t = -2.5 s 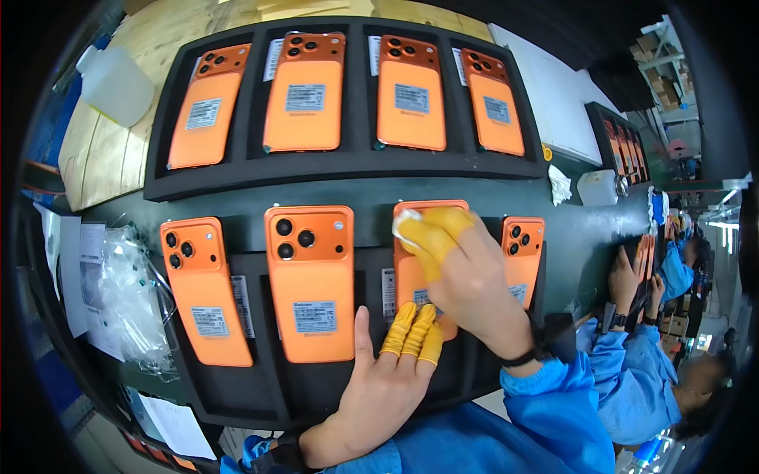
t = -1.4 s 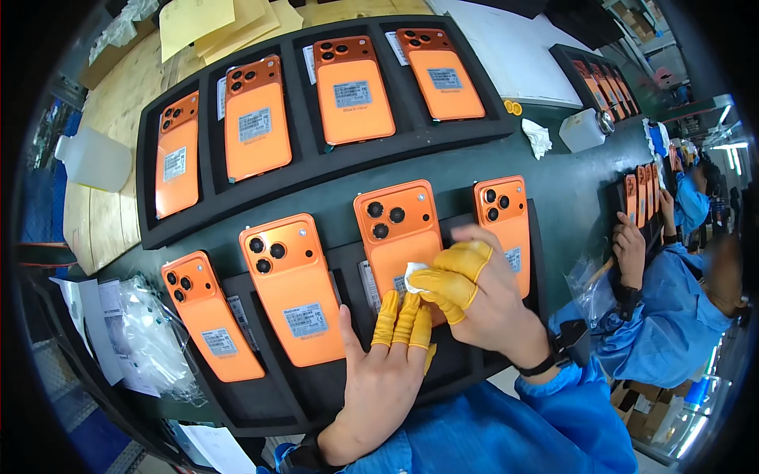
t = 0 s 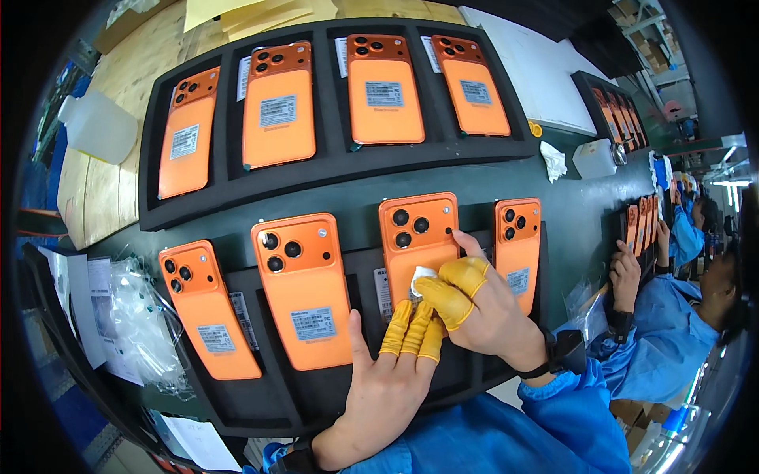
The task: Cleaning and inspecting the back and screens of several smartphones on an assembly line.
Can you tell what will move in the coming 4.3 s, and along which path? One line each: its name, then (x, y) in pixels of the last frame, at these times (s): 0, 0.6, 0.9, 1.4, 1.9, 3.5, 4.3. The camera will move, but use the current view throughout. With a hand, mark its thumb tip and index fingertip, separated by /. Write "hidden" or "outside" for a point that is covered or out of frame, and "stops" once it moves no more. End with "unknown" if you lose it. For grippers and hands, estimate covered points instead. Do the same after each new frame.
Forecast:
small white wiping cloth: (422, 280) (430, 204) (423, 245) (396, 195) (449, 250) (291, 219) (295, 258)
left hand: (418, 359)/(425, 327) (425, 356)/(424, 324) (428, 356)/(425, 325) (430, 355)/(428, 320) (440, 350)/(430, 324) (360, 371)/(367, 337) (361, 369)/(365, 338)
right hand: (433, 302)/(422, 280) (448, 232)/(449, 207) (436, 266)/(433, 248) (423, 215)/(417, 194) (452, 257)/(456, 246) (334, 270)/(306, 237) (332, 283)/(295, 256)

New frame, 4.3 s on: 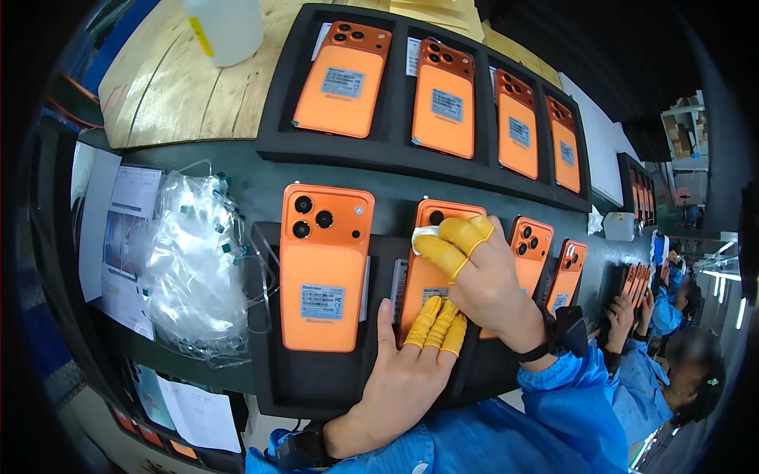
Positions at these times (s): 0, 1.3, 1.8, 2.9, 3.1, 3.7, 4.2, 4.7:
small white wiping cloth: (423, 238) (451, 215) (458, 257) (488, 225) (446, 205) (479, 248) (447, 204) (467, 271)
right hand: (448, 269)/(432, 237) (471, 236)/(460, 217) (467, 279)/(460, 250) (486, 246)/(492, 227) (465, 227)/(458, 205) (486, 273)/(477, 251) (455, 232)/(454, 208) (468, 283)/(474, 268)

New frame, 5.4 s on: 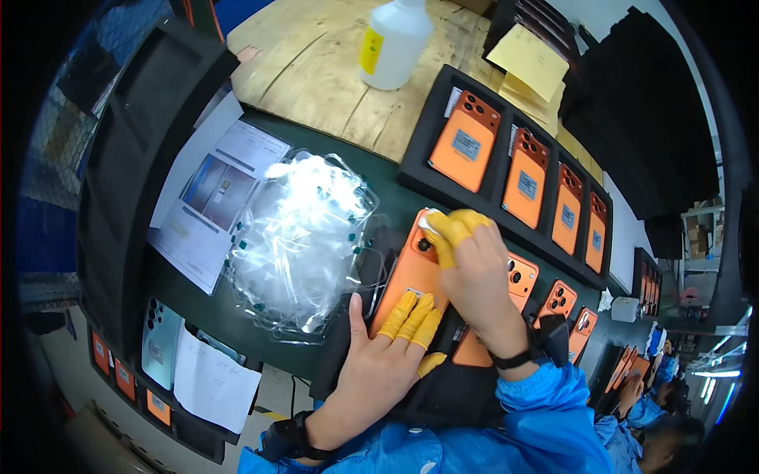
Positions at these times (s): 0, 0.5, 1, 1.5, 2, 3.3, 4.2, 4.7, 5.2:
small white wiping cloth: (428, 222) (428, 247) (476, 206) (439, 245) (415, 238) (454, 248) (421, 251) (463, 221) (459, 268)
left hand: (431, 359)/(428, 317) (436, 359)/(430, 317) (434, 359)/(430, 318) (430, 354)/(427, 319) (429, 352)/(425, 319) (428, 352)/(427, 316) (428, 348)/(424, 324) (427, 350)/(428, 316) (424, 344)/(424, 313)
right hand: (446, 255)/(441, 229) (442, 254)/(443, 235) (468, 223)/(474, 208) (454, 273)/(442, 248) (437, 282)/(423, 253) (451, 270)/(458, 248) (435, 279)/(425, 254) (477, 243)/(474, 223) (470, 294)/(476, 283)

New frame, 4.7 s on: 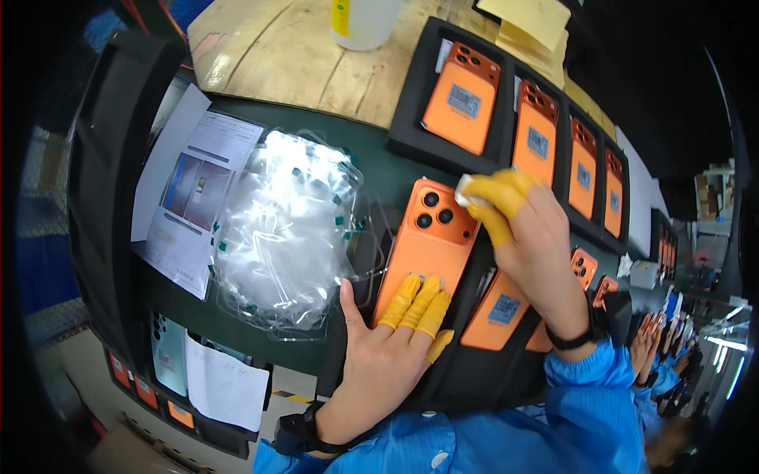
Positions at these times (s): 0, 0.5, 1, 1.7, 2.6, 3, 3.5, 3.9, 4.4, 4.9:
small white wiping cloth: (465, 191) (464, 242) (459, 292) (618, 285) stops
small white wiping cloth: (624, 265) (624, 265) (624, 265) (624, 265) (620, 333) (586, 374) (586, 366) (571, 352) (575, 352) (566, 361)
left hand: (436, 335)/(435, 299) (433, 329)/(429, 297) (412, 312)/(415, 281) (506, 352)/(521, 341) (579, 356)/(591, 348) (581, 372)/(583, 355) (578, 373)/(588, 351) (568, 357)/(568, 341) (577, 354)/(580, 319) (554, 363)/(555, 349)
right hand: (483, 215)/(477, 192) (479, 271)/(485, 259) (480, 317)/(486, 298) (609, 281)/(623, 273) (628, 328)/(622, 317) (591, 375)/(587, 361) (585, 372)/(588, 357) (577, 381)/(601, 369) (578, 359)/(578, 343) (577, 371)/(589, 339)

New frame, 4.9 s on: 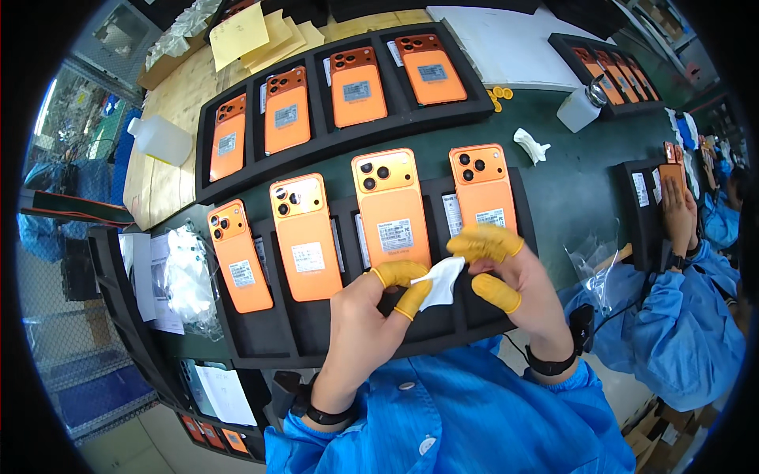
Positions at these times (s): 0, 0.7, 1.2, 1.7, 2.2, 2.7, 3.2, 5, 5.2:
small white wiping cloth: (440, 282) (456, 281) (543, 198) (593, 102) (489, 171) (476, 188) (469, 163) (486, 185) (457, 162)
left hand: (425, 291)/(416, 274) (454, 300)/(435, 266) (481, 296)/(491, 281) (425, 286)/(433, 273) (490, 305)/(491, 272) (490, 300)/(480, 267) (488, 298)/(480, 265) (491, 296)/(482, 273) (483, 302)/(478, 270)
right hand: (463, 290)/(463, 239) (459, 283)/(455, 264) (556, 201)/(556, 186) (610, 113)/(607, 105) (511, 189)/(504, 161) (483, 221)/(477, 192) (481, 217)/(478, 191) (506, 201)/(501, 175) (483, 193)/(466, 164)

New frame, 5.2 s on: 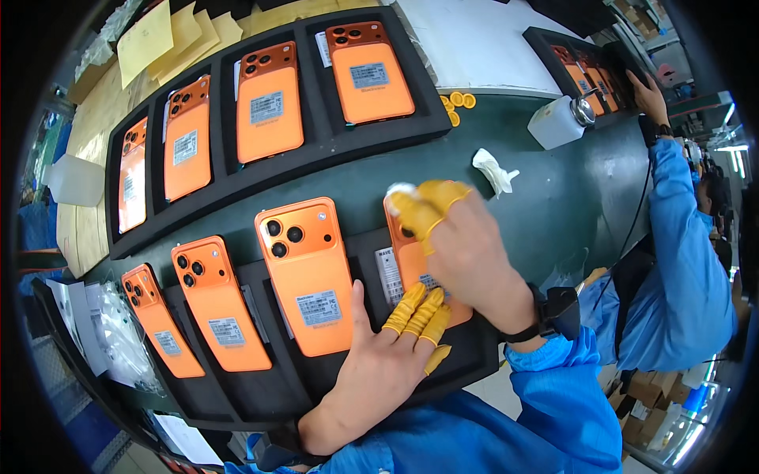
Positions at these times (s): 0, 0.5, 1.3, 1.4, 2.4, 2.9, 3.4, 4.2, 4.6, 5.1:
small white wiping cloth: (400, 196) (431, 245) (476, 205) (443, 203) (357, 175) (348, 151) (345, 194) (324, 259) (300, 248) (335, 253)
left hand: (432, 354)/(425, 319) (441, 348)/(429, 324) (444, 350)/(441, 316) (433, 361)/(427, 323) (368, 368)/(347, 323) (368, 365)/(348, 321) (369, 367)/(346, 322) (367, 366)/(345, 322) (227, 366)/(207, 339) (237, 362)/(242, 338)
right hand: (432, 235)/(411, 204) (439, 274)/(433, 238) (478, 219)/(481, 198) (444, 225)/(443, 200) (374, 218)/(346, 188) (365, 176)/(349, 157) (359, 221)/(344, 201) (364, 276)/(321, 259) (328, 263)/(300, 256) (362, 271)/(343, 262)

